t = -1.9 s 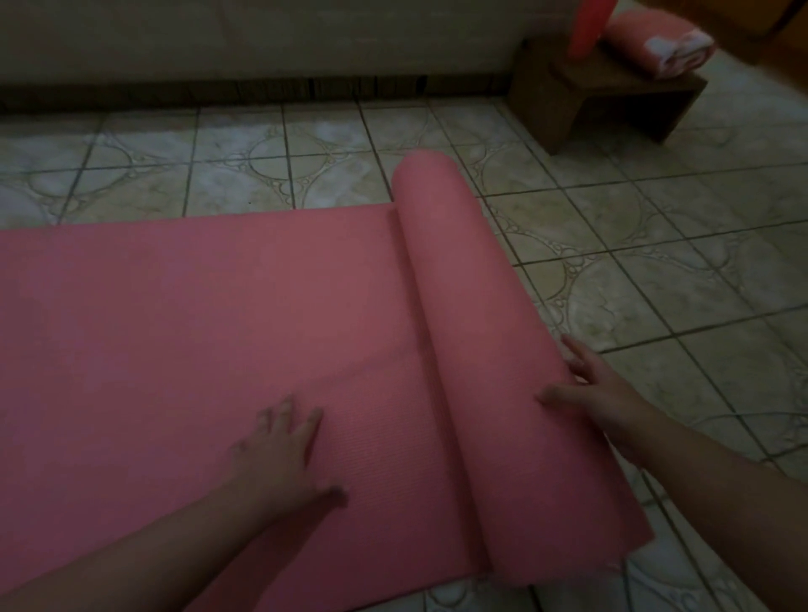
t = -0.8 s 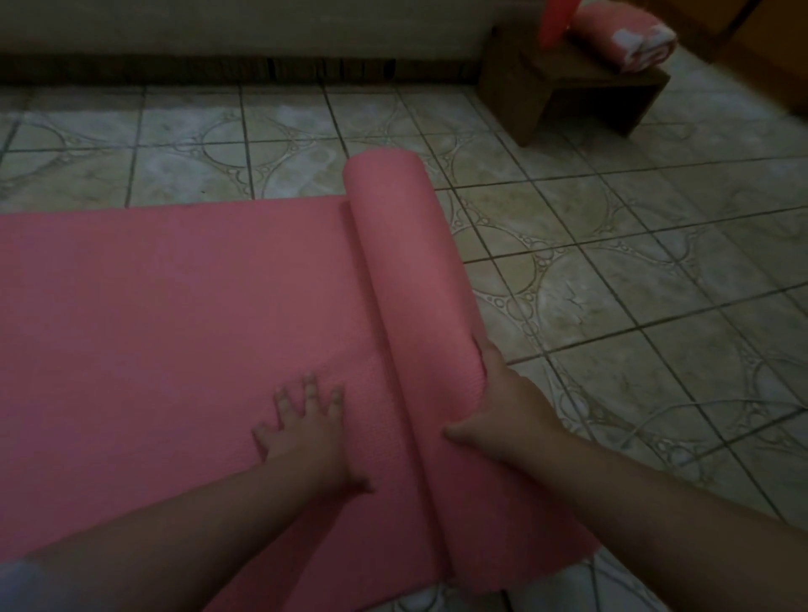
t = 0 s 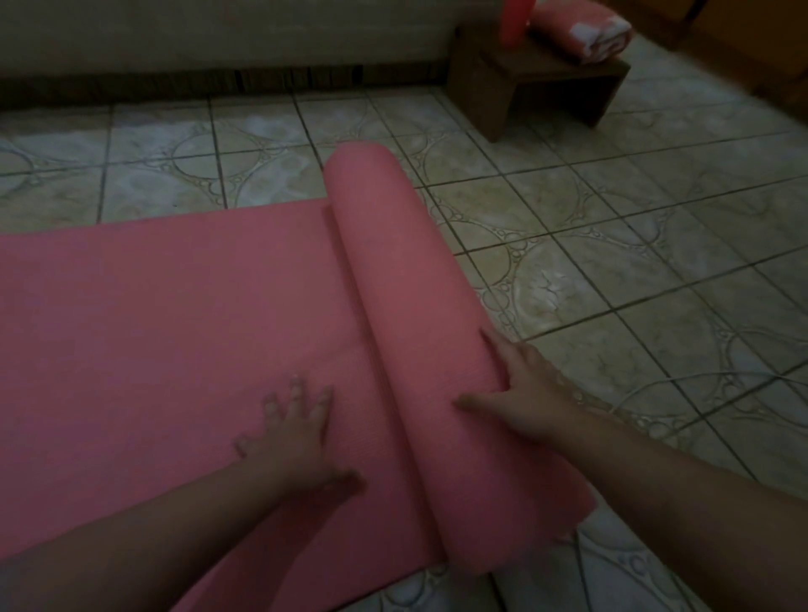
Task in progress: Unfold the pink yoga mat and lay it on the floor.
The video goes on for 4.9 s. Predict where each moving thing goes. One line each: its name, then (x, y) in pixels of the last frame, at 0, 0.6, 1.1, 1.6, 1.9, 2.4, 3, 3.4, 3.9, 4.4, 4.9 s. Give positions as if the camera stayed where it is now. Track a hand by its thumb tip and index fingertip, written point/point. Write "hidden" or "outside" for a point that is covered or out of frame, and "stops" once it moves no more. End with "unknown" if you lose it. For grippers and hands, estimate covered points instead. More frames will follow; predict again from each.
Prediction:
pink yoga mat: (278, 379) (281, 377) (279, 376) (295, 368) (297, 368) (297, 360) (316, 349) (342, 347) (251, 390) stops
left hand: (367, 477)/(329, 384) (367, 508)/(344, 391) (369, 506)/(345, 388) (367, 505)/(345, 389) (371, 506)/(346, 389) (416, 449)/(386, 355) (415, 474)/(426, 373) (411, 476)/(425, 376) (263, 459)/(231, 367) (93, 572)/(12, 484) (116, 554)/(21, 481)
right hand: (451, 398)/(481, 322) (444, 430)/(488, 314) (422, 427)/(492, 330) (509, 386)/(544, 306) (483, 411)/(504, 313) (508, 389)/(527, 305) (563, 352)/(541, 318) (580, 365)/(585, 335) (347, 332)/(359, 279) (256, 476)/(266, 384) (281, 466)/(283, 379)

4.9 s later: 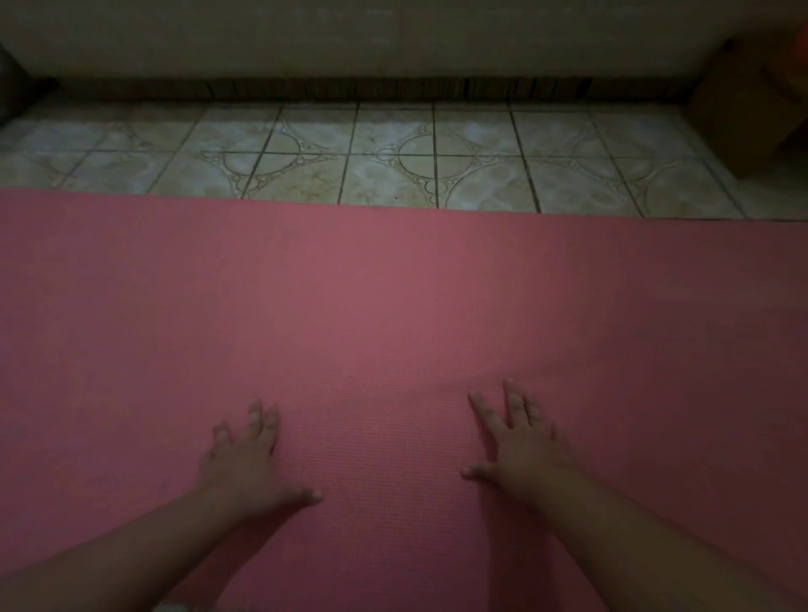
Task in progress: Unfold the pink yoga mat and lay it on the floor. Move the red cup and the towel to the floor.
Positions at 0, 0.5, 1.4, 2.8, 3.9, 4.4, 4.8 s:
left hand: (330, 490)/(269, 398) (395, 467)/(345, 404) (413, 478)/(381, 379) (415, 451)/(373, 369) (419, 416)/(387, 368) (625, 372)/(588, 305) unknown
right hand: (461, 469)/(475, 386) (528, 463)/(547, 395) (488, 482)/(519, 396) (521, 438)/(551, 376) (523, 434)/(549, 381) outside unknown

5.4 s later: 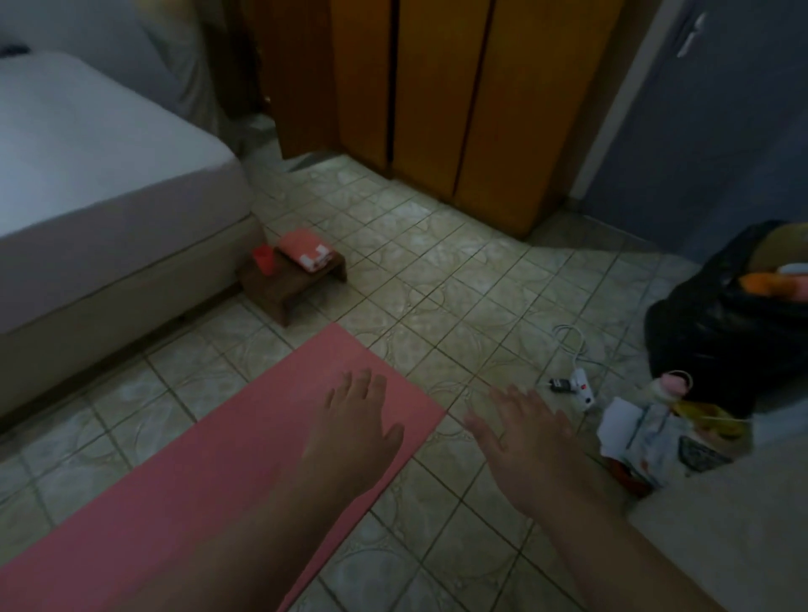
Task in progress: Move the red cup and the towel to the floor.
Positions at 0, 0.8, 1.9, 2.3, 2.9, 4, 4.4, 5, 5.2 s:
left hand: (403, 412)/(380, 359) (444, 244)/(424, 215) (422, 174)/(401, 162) (388, 132)/(368, 123) (363, 132)/(342, 123) (279, 209)/(254, 205) (279, 249)/(243, 246) (270, 256)/(243, 252) (267, 262)/(239, 259)
right hand: (480, 417)/(491, 379) (471, 179)/(485, 176) (434, 121)/(436, 123) (418, 131)/(419, 137) (396, 120)/(392, 139) (296, 200)/(292, 198) (285, 239)/(285, 231) (288, 246)/(282, 238) (288, 249)/(282, 241)

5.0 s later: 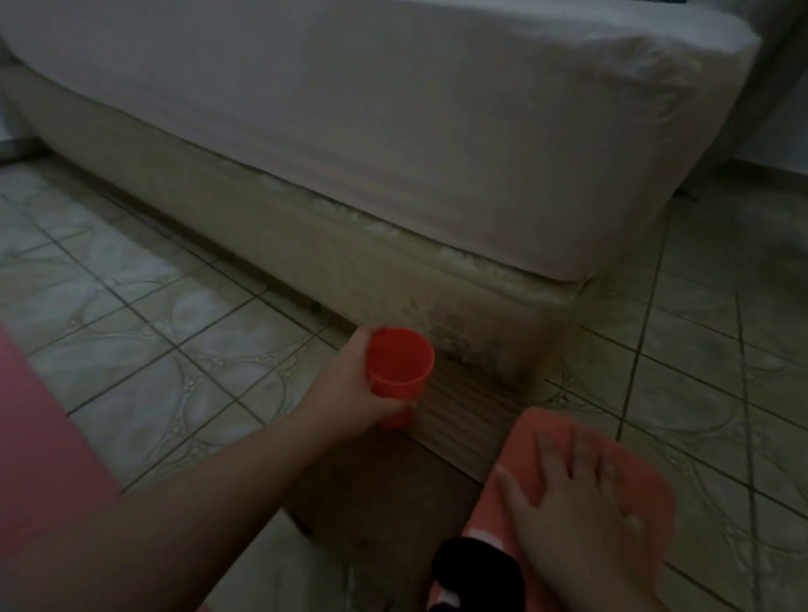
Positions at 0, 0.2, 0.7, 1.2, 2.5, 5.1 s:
red plastic cup: (399, 372) (359, 372) (238, 370) (191, 360) (197, 371) (197, 371)
folded orange and white towel: (562, 511) (562, 511) (562, 511) (562, 511) (489, 506) (275, 424)
left hand: (415, 407)/(389, 323) (380, 406)/(349, 322) (253, 398)/(218, 327) (209, 376)/(172, 335) (480, 477)/(470, 404) (275, 419)/(270, 372)
right hand: (500, 459)/(541, 418) (490, 460)/(534, 421) (455, 450)/(508, 405) (423, 428)/(478, 386) (500, 493)/(566, 455) unknown

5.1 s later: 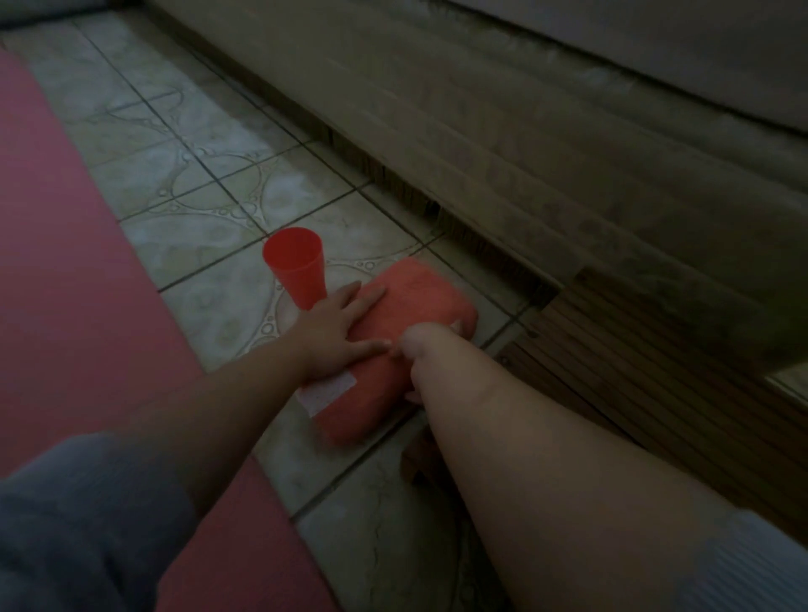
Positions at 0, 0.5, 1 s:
left hand: (394, 343)/(383, 281) (386, 332)/(377, 282) (361, 340)/(352, 308)

